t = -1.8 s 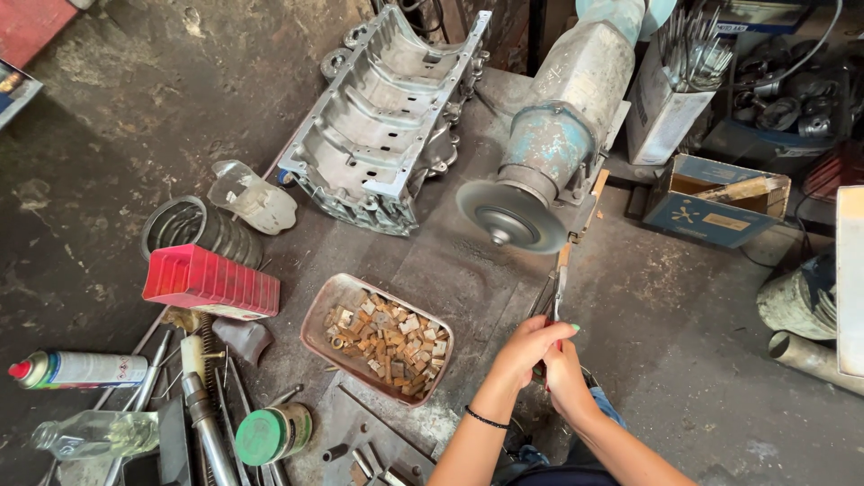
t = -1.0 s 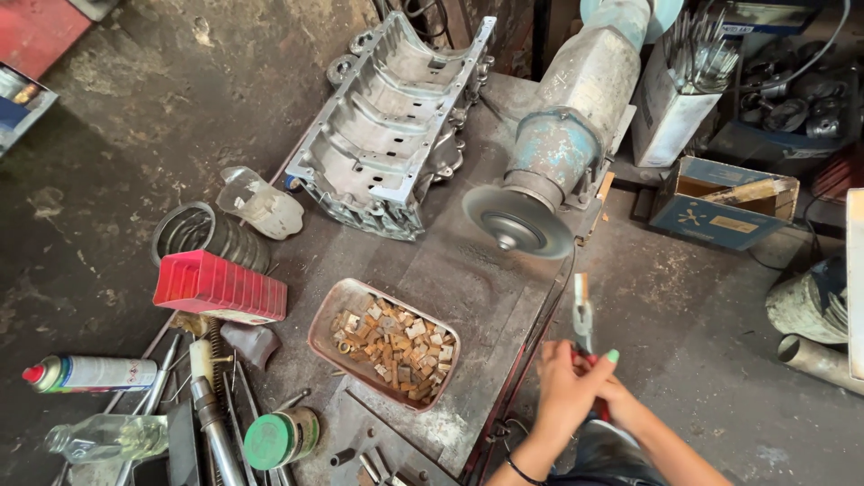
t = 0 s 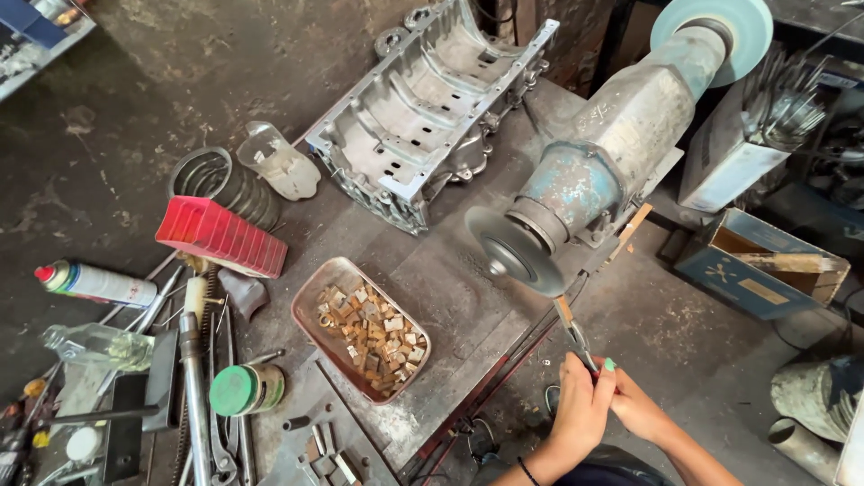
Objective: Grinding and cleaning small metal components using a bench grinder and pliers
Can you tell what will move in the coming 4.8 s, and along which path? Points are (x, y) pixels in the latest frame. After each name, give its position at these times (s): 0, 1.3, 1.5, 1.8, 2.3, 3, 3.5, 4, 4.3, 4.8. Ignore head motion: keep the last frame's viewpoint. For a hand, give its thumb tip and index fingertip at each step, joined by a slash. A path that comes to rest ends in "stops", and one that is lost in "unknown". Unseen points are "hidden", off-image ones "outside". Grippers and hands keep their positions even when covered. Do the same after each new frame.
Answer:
red-handled pliers: (585, 354) (617, 362) (624, 370) (610, 343) (593, 277) (601, 270) (597, 268) (622, 355) (594, 366) (575, 385)
small rusty metal piece: (563, 309) (600, 337) (604, 359) (565, 340) (543, 305) (549, 297) (546, 296) (572, 332) (566, 327) (594, 336)
left hand: (607, 368)/(592, 373) (638, 367)/(632, 349) (647, 371)/(644, 352) (649, 354)/(613, 317) (634, 376)/(610, 368) (633, 382)/(609, 377) (633, 384)/(608, 380) (640, 371)/(635, 361) (612, 360)/(641, 370) (590, 396)/(614, 412)
right hand: (595, 392)/(573, 363) (615, 377)/(593, 367) (609, 373)/(600, 365) (629, 348)/(615, 349) (627, 273)/(634, 269) (635, 262)/(643, 257) (629, 261)/(640, 258) (643, 382)/(619, 349) (596, 411)/(612, 378) (539, 439)/(531, 403)

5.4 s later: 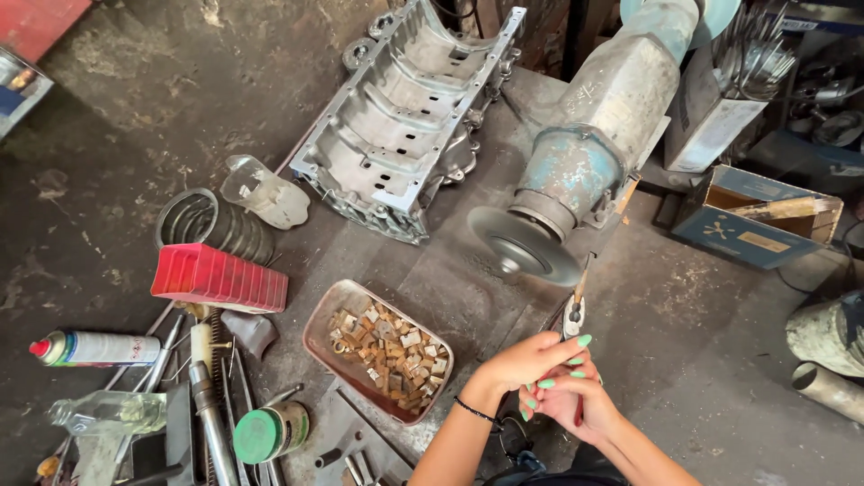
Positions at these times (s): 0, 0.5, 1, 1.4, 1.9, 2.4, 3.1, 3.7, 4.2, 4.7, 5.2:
red-handled pliers: (571, 332) (567, 328) (568, 335) (574, 331) (573, 335) (570, 330) (567, 351) (586, 349) (582, 342) (577, 335) (563, 344)
small rusty metal piece: (581, 286) (573, 289) (574, 294) (582, 287) (581, 289) (578, 285) (561, 304) (592, 294) (578, 294) (572, 289) (550, 296)
left hand: (589, 340)/(586, 383) (584, 334)/(586, 369) (584, 341)/(586, 381) (590, 339)/(588, 379) (587, 343)/(585, 382) (585, 335)/(583, 372) (589, 358)/(590, 396) (604, 352)/(620, 386) (606, 340)/(601, 369) (601, 337)/(593, 362) (587, 345)/(581, 370)
right hand: (545, 385)/(542, 391) (547, 378)/(544, 370) (547, 390)/(544, 398) (549, 389)/(542, 370) (549, 392)/(543, 386) (545, 382)/(537, 368) (552, 404)/(546, 405) (572, 416)/(576, 398) (562, 397)/(577, 384) (555, 391)/(573, 373) (548, 403)/(563, 382)

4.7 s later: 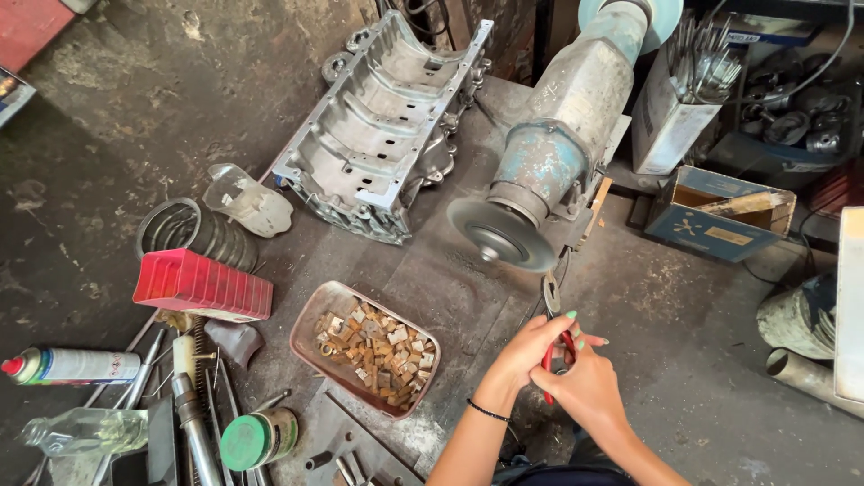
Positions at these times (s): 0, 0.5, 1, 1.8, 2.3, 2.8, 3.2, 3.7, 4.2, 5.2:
red-handled pliers: (555, 316) (542, 325) (572, 337) (574, 330) (563, 333) (571, 326) (612, 370) (579, 373) (603, 361) (607, 324)
small rusty metal piece: (548, 273) (528, 281) (566, 286) (570, 280) (554, 286) (560, 281) (582, 322) (538, 338) (565, 334) (569, 340)
left hand: (577, 315)/(570, 339) (565, 324)/(560, 347) (592, 340)/(586, 362) (594, 337)/(580, 360) (584, 336)/(575, 357) (593, 328)/(592, 353) (587, 355)/(610, 331) (542, 341)/(555, 336) (573, 338)/(579, 323) (544, 358)/(565, 346)
right hand: (537, 371)/(553, 354) (532, 383)/(545, 364) (554, 393)/(572, 387) (551, 384)/(574, 375) (545, 387)/(565, 374) (557, 383)/(572, 371) (615, 417)/(631, 398) (610, 421)/(601, 402) (608, 382)/(595, 358) (639, 320)/(611, 303)

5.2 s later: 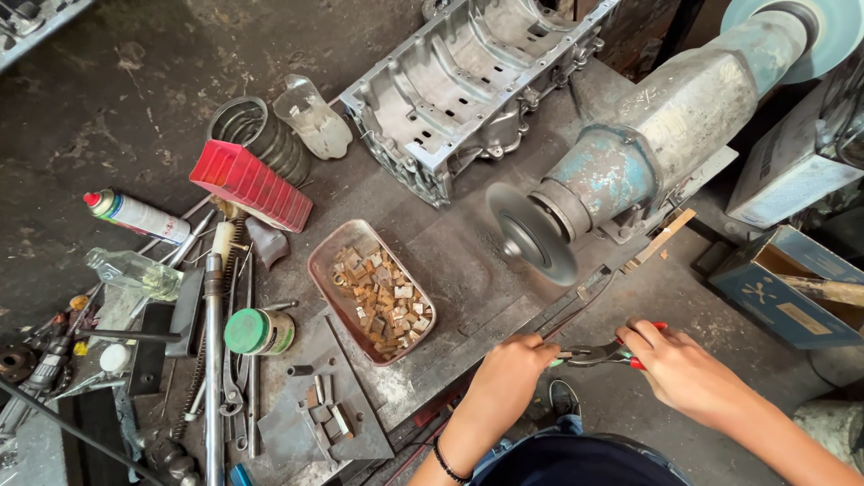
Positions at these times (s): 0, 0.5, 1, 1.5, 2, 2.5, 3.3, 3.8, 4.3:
red-handled pliers: (607, 355) (611, 362) (612, 359) (576, 342) (548, 340) (549, 343) (563, 333) (567, 324) (557, 335)
small rusty metal piece: (560, 355) (562, 356) (601, 316) (584, 295) (568, 295) (568, 296) (568, 288) (569, 281) (558, 296)
left hand: (525, 362)/(550, 359) (527, 361)/(559, 359) (628, 367)/(627, 371) (583, 349)/(597, 371) (565, 350)/(569, 375) (562, 356)/(566, 383) (586, 344)/(572, 368) (585, 334)/(569, 357) (574, 346)/(559, 367)
right hand: (643, 364)/(621, 336) (633, 380)/(635, 359) (598, 397)/(592, 380) (543, 394)/(561, 389) (510, 372)/(533, 367) (506, 374)/(533, 364) (535, 368)/(576, 365) (551, 368)/(606, 352) (542, 372)/(581, 370)

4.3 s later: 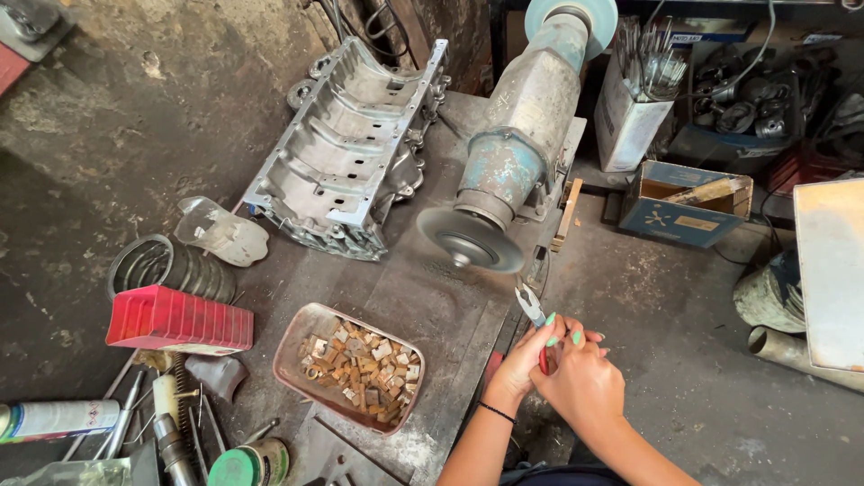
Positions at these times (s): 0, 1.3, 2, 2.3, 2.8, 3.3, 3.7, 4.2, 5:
red-handled pliers: (537, 319) (533, 321) (535, 325) (532, 327) (564, 360) (571, 379) (581, 407) (580, 400) (545, 326)
small rusty metal piece: (521, 285) (524, 283) (527, 283) (521, 288) (527, 311) (530, 322) (554, 337) (550, 335) (531, 280)
left hand: (556, 318)/(554, 343) (542, 315)/(554, 334) (543, 322)/(549, 339) (539, 323)/(545, 338) (525, 321)/(549, 316) (539, 331)/(554, 329) (559, 354)/(576, 354) (551, 350)/(576, 347) (553, 327)/(558, 352)
right hand: (542, 359)/(572, 340) (538, 345)/(530, 352) (532, 354)/(516, 362) (527, 357)/(509, 366) (575, 380)/(575, 399) (596, 416)/(582, 442) (601, 441)/(555, 457) (596, 426)/(599, 455) (544, 431)/(539, 433)

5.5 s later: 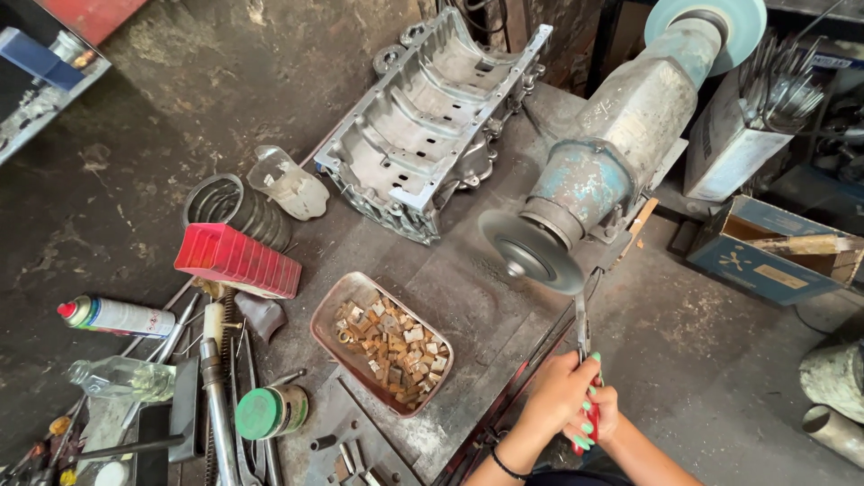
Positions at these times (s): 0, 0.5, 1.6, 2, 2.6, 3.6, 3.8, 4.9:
red-handled pliers: (585, 351) (616, 381) (622, 346) (618, 335) (611, 337) (643, 321) (635, 335) (635, 346)
small rusty metal piece: (579, 300) (579, 351) (586, 312) (586, 301) (573, 309) (584, 336) (592, 351) (594, 326)
left hand: (595, 357)/(593, 382) (619, 390)/(611, 360) (643, 342)/(651, 370) (637, 335)/(645, 359) (633, 335)/(643, 358) (609, 350)/(580, 323) (605, 355)/(593, 352) (609, 341)/(599, 324)
right hand: (563, 476)/(555, 467) (611, 417)/(619, 421) (646, 376)/(643, 372) (644, 364)/(638, 354) (643, 366)/(631, 347) (691, 320)/(679, 305) (683, 317)/(670, 312) (651, 359)/(658, 359)

